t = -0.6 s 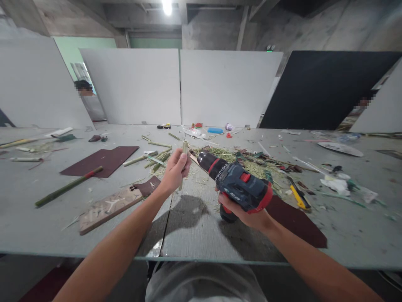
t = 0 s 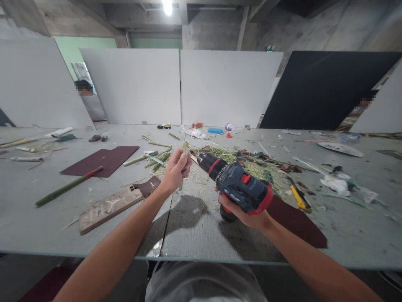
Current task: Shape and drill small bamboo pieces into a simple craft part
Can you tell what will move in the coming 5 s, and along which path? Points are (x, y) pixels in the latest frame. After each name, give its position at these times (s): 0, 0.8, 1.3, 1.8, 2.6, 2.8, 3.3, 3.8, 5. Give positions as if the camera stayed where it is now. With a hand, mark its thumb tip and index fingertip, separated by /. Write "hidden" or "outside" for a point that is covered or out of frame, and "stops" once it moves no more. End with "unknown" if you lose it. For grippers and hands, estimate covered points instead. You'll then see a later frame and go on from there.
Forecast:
short pale green bamboo tube: (183, 164) (184, 160) (184, 159) (184, 167) (185, 166) (185, 166) (178, 168) (179, 167) (183, 154)
left hand: (188, 153)/(189, 160) (189, 153)/(190, 158) (191, 152)/(191, 159) (186, 151)/(188, 160) (187, 153)/(190, 161) (188, 154)/(189, 161) (176, 145)/(179, 164) (179, 146)/(182, 163) (184, 151)/(183, 168)
right hand: (222, 195)/(219, 194) (222, 195)/(218, 194) (220, 198)/(215, 196) (221, 202)/(212, 195) (220, 201)/(211, 193) (221, 200)/(209, 192) (221, 198)/(213, 193) (221, 199)/(212, 193) (220, 201)/(212, 196)

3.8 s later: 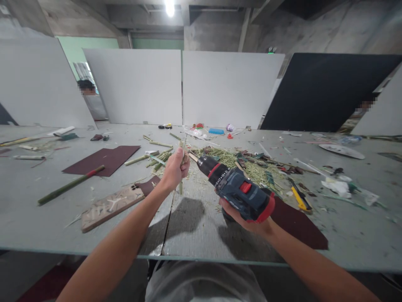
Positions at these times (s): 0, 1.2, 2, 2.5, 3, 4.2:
black and red cordless drill: (240, 190) (238, 191) (239, 193) hidden hidden (227, 231)
short pale green bamboo tube: (182, 167) (186, 154) (186, 154) (186, 153) (183, 157) (184, 166)
left hand: (182, 145)/(184, 163) (186, 150)/(185, 167) (191, 153)/(188, 166) (193, 152)/(188, 166) (184, 163)/(188, 171) (185, 171)/(189, 175)

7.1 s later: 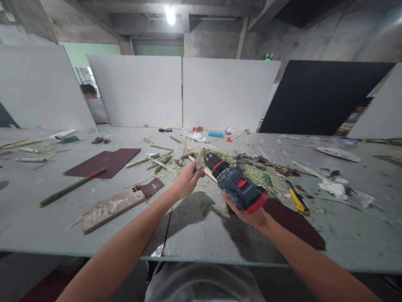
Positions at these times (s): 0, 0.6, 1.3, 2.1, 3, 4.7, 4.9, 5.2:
black and red cordless drill: (236, 184) (238, 178) (233, 171) (258, 150) (262, 167) (141, 162) stops
short pale green bamboo tube: (199, 161) (198, 156) (199, 156) (174, 156) (178, 175) hidden hidden (195, 174)
left hand: (203, 169)/(203, 172) (198, 165)/(196, 170) (199, 161)/(198, 163) (181, 151)/(182, 154) (182, 153)/(180, 171) unknown
right hand: (223, 195)/(221, 191) (226, 188)/(222, 186) (228, 184)/(225, 180) (257, 162)/(256, 152) (271, 175)/(268, 168) (228, 183)/(225, 183) (229, 181)/(227, 183) (223, 183)/(223, 185)

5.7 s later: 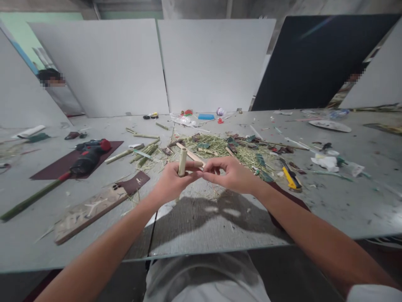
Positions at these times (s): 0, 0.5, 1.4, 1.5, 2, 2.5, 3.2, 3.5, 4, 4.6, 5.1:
short pale green bamboo tube: (182, 164) (184, 170) (192, 188) (194, 190) (195, 191) (196, 191) (196, 191) (196, 191) (197, 191) (195, 190) (172, 169)
left hand: (202, 172)/(201, 168) (203, 176)/(203, 180) (200, 173)/(200, 178) (203, 175)/(202, 180) (203, 178)/(206, 177) (205, 180)/(207, 179) (205, 180)/(207, 179) (205, 181)/(207, 179) (207, 182)/(208, 180) (203, 177)/(201, 177) (198, 171)/(197, 176)
right hand: (202, 174)/(205, 178) (203, 178)/(203, 182) (210, 161)/(211, 171) (211, 162)/(211, 172) (209, 166)/(210, 174) (209, 167)/(210, 175) (210, 167)/(211, 175) (211, 167)/(212, 176) (211, 167)/(212, 175) (212, 168)/(212, 175) (204, 174)/(205, 179)

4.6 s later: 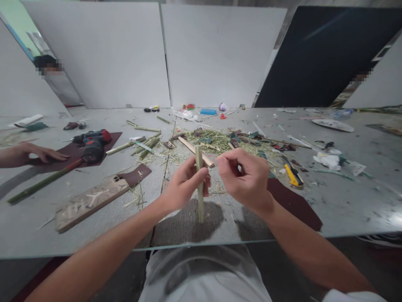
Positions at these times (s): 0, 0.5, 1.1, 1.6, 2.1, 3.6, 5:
short pale green bamboo tube: (200, 183) (178, 160) (187, 168) (189, 164) (187, 164) (198, 177) (204, 186)
left hand: (209, 169)/(207, 170) (204, 163)/(202, 169) (207, 170)/(205, 172) (203, 165)/(198, 173) (200, 165)/(197, 174) (206, 171)/(208, 175) (213, 180)/(213, 173)
right hand: (220, 160)/(219, 168) (211, 166)/(212, 172) (207, 163)/(216, 180) (203, 165)/(206, 172) (203, 166)/(206, 168) (220, 164)/(223, 173) (218, 165)/(218, 175)

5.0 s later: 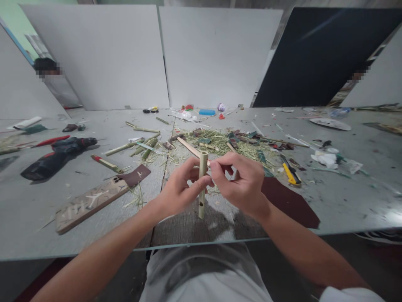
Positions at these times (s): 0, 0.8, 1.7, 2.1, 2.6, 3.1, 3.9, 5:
short pale green bamboo tube: (202, 185) (201, 170) (202, 177) (202, 177) (204, 179) (201, 173) (202, 174) (202, 177)
left hand: (211, 179)/(211, 172) (204, 178)/(203, 171) (203, 178)/(206, 171) (203, 178)/(206, 171) (204, 180)/(207, 172) (201, 174)/(202, 169) (202, 175)/(203, 168) (203, 180)/(205, 170)
right hand: (215, 164)/(216, 173) (206, 179)/(208, 173) (209, 181)/(208, 179) (209, 181)/(211, 178) (210, 184)/(210, 182) (202, 183)/(208, 180) (211, 179)/(214, 184) (210, 185)/(210, 183)

